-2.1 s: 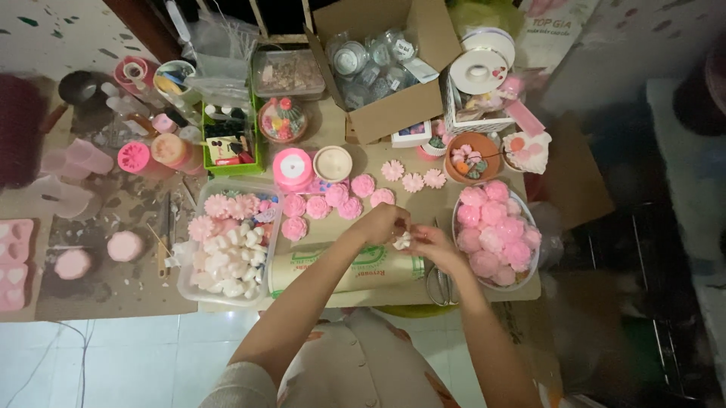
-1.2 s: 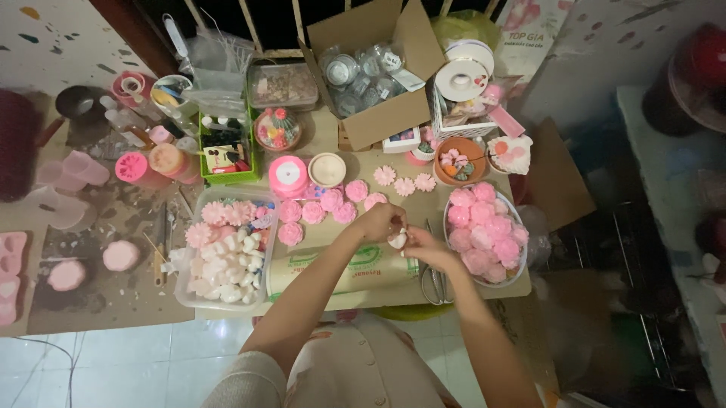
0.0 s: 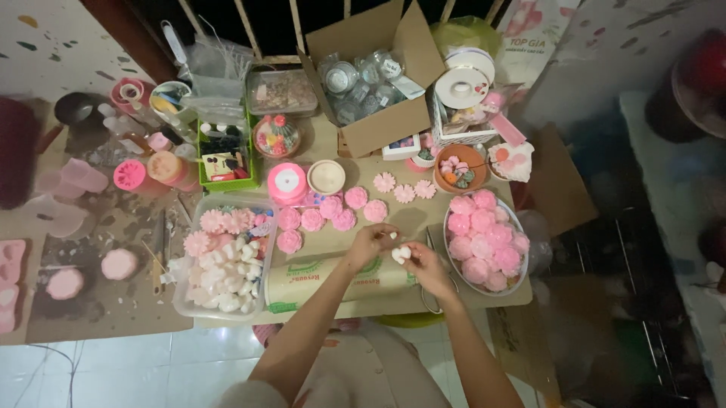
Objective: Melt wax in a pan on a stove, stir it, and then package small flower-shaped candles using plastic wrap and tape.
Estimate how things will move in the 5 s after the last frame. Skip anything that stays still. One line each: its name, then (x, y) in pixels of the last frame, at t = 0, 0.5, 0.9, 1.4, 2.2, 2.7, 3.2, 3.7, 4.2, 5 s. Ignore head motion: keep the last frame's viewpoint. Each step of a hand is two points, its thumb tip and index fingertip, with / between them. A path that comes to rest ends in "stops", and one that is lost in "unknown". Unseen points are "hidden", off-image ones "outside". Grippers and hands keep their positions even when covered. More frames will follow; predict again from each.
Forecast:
small white heart-shaped candle: (400, 254) (398, 251) (394, 245) (397, 246) (401, 238) (396, 218) (386, 210) (300, 231) (313, 250) (337, 247)
large metal scissors: (431, 286) (431, 286) (430, 261) (450, 282) (437, 277) (445, 283) (443, 271) (423, 286) stops
roll of plastic wrap with green print: (345, 280) (345, 280) (345, 280) (345, 280) (345, 280) (345, 280) (345, 280) (346, 291) (402, 260) (388, 250)
left hand: (392, 240)/(397, 234) (397, 255)/(401, 244) (392, 246)/(400, 237) (394, 247)/(402, 241) (397, 238)/(404, 232) (392, 219)/(395, 211) (376, 212)/(378, 202) (290, 235)/(295, 227) (301, 260)/(300, 250) (326, 255)/(327, 237)
right hand: (400, 260)/(400, 249) (405, 257)/(404, 252) (430, 288)/(440, 266) (456, 302)/(466, 273) (449, 289)/(455, 269) (437, 285)/(445, 275) (437, 285)/(452, 278) (413, 279)/(412, 272) (413, 260)/(425, 251) (374, 260)/(375, 240)

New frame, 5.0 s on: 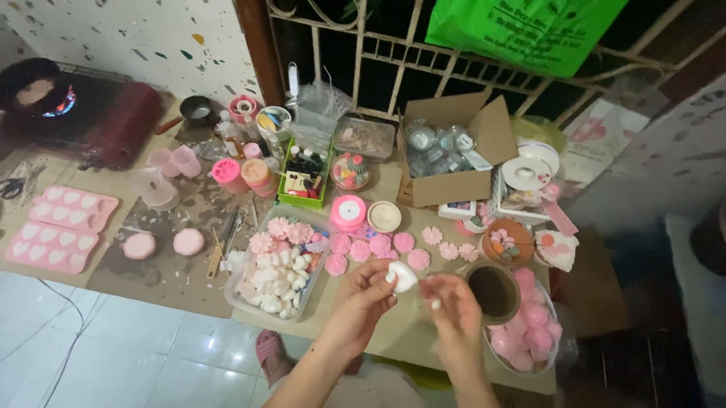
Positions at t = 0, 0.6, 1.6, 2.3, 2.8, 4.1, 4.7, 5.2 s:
small white heart-shaped candle: (402, 277) (373, 268) (367, 266) (372, 266) (380, 267) (400, 274) (396, 274) (388, 304)
left hand: (391, 279)/(394, 266) (362, 270)/(367, 260) (362, 269)/(371, 251) (375, 273)/(374, 255) (381, 276)/(381, 257) (403, 286)/(390, 238) (396, 286)/(393, 267) (376, 311)/(382, 279)
right hand: (430, 299)/(434, 283) (386, 268)/(385, 259) (394, 271)/(402, 263) (396, 276)/(400, 269) (397, 258)/(398, 257) (415, 292)/(414, 259) (421, 258)/(416, 255) (398, 296)/(380, 297)

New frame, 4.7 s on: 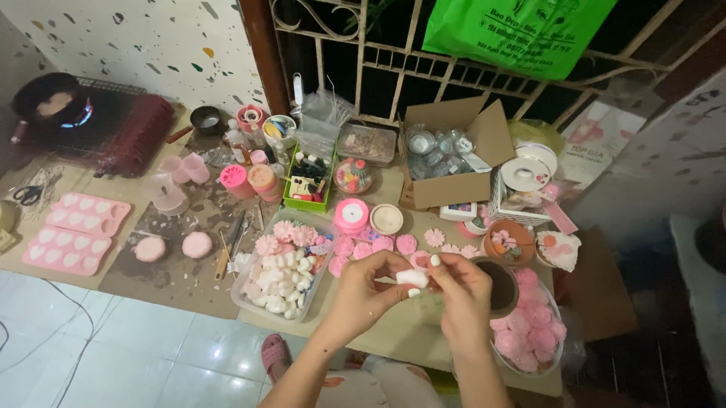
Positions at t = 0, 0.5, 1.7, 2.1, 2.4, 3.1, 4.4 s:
small white heart-shaped candle: (412, 278) (402, 307) hidden hidden hidden hidden hidden
small metal spoon: hidden hidden hidden hidden hidden (134, 191) outside
left hand: (413, 289)/(410, 270) (392, 314)/(398, 282) (191, 332)/(202, 326) (52, 299)/(70, 292) (7, 252)/(17, 246) (62, 189)/(69, 190) (90, 178)/(85, 169)
right hand: (436, 261)/(430, 258) (412, 300)/(393, 302) (262, 322)/(277, 305) (281, 302)/(289, 288) (269, 228)/(274, 224) (140, 194)/(152, 196) outside

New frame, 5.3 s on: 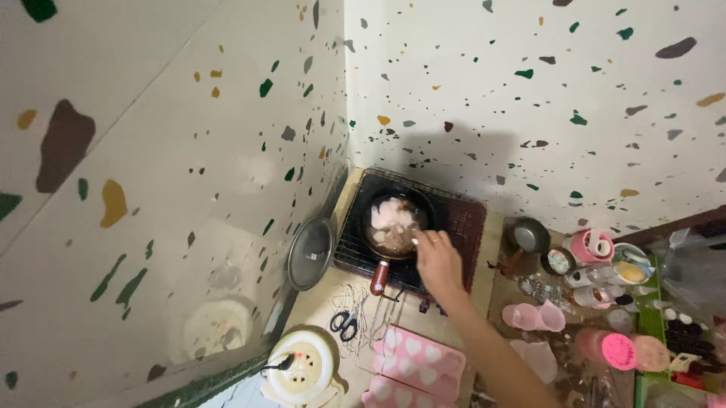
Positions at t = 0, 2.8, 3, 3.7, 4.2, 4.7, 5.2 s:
right hand: (421, 243)/(417, 232) outside outside outside outside outside outside

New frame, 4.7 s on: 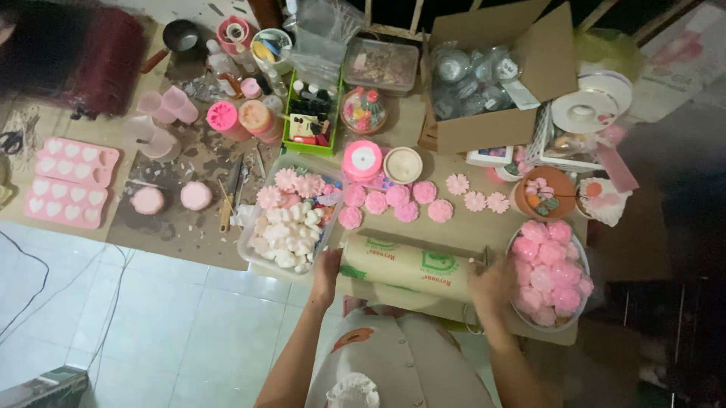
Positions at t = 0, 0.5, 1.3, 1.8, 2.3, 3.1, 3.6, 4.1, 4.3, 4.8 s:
pink flower-shaped candle: (440, 211) (440, 211) (440, 211) (440, 211) (440, 211) (440, 211) (450, 213) (403, 228) (397, 226) (380, 252)
left hand: (326, 251)/(347, 249) (326, 246)/(349, 244) (358, 254)/(359, 237) (354, 262)/(360, 257) (358, 286)/(362, 278) (374, 263)/(382, 259) (375, 239)/(376, 231) (375, 233)/(378, 223) stops
right hand: (468, 262)/(483, 257) (388, 250)/(385, 242) (386, 242)/(383, 238) (393, 255)/(391, 250) (466, 238)/(479, 230) (452, 223)/(462, 204) (432, 219)/(445, 203) (404, 214)/(397, 205) (397, 216)/(391, 200) (389, 230)/(374, 223)

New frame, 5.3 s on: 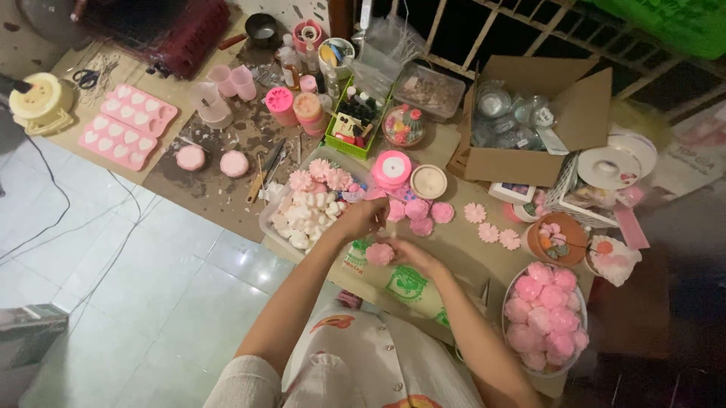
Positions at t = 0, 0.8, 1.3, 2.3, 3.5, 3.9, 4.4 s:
large metal scissors: (483, 299) (483, 299) (483, 299) (466, 377) (416, 221) (417, 209) (417, 286)
pink flower-shaped candle: (380, 254) (385, 256) (382, 254) (379, 243) (385, 234) (390, 231) (390, 225)
left hand: (378, 224)/(380, 217) (374, 240)/(382, 228) (384, 264)/(388, 236) (376, 250)/(387, 242) (382, 235)/(391, 228) (385, 231)/(395, 224) (384, 227)/(396, 216)
right hand: (391, 241)/(377, 239) (388, 266)/(385, 245) (384, 266)/(386, 256) (456, 383)/(450, 398) (404, 256)/(411, 242) (405, 255)/(415, 249) (432, 312)/(402, 321)

